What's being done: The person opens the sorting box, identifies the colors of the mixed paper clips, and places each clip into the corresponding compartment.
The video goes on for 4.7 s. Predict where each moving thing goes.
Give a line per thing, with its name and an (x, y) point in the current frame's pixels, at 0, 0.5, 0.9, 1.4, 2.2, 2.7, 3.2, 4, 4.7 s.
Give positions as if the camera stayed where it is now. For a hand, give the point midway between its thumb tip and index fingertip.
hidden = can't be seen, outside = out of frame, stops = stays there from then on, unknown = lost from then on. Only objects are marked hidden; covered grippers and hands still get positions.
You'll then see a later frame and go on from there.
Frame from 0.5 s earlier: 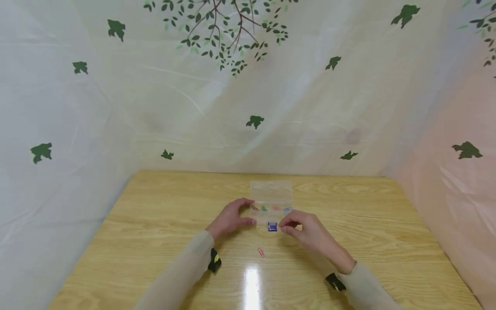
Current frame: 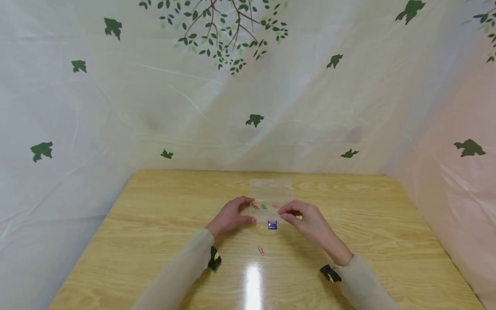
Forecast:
white paper clip: (277, 214) (271, 206) (266, 207) (261, 210) (261, 215) hidden hidden hidden hidden
right hand: (281, 216) (275, 208) (271, 209) (264, 209) (263, 213) (265, 223) (258, 248) (268, 255) (266, 257)

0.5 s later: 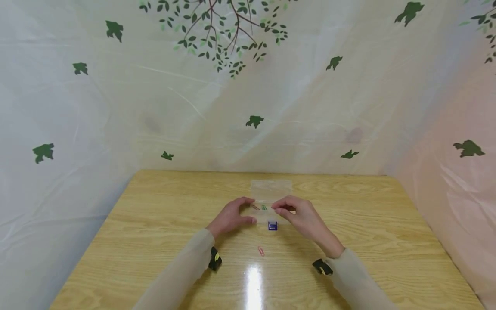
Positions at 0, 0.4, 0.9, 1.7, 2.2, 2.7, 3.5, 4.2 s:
white paper clip: (270, 208) (265, 209) (261, 211) (261, 216) hidden hidden hidden hidden
right hand: (275, 210) (271, 210) (264, 210) (263, 214) (265, 224) (258, 249) (267, 256) (266, 258)

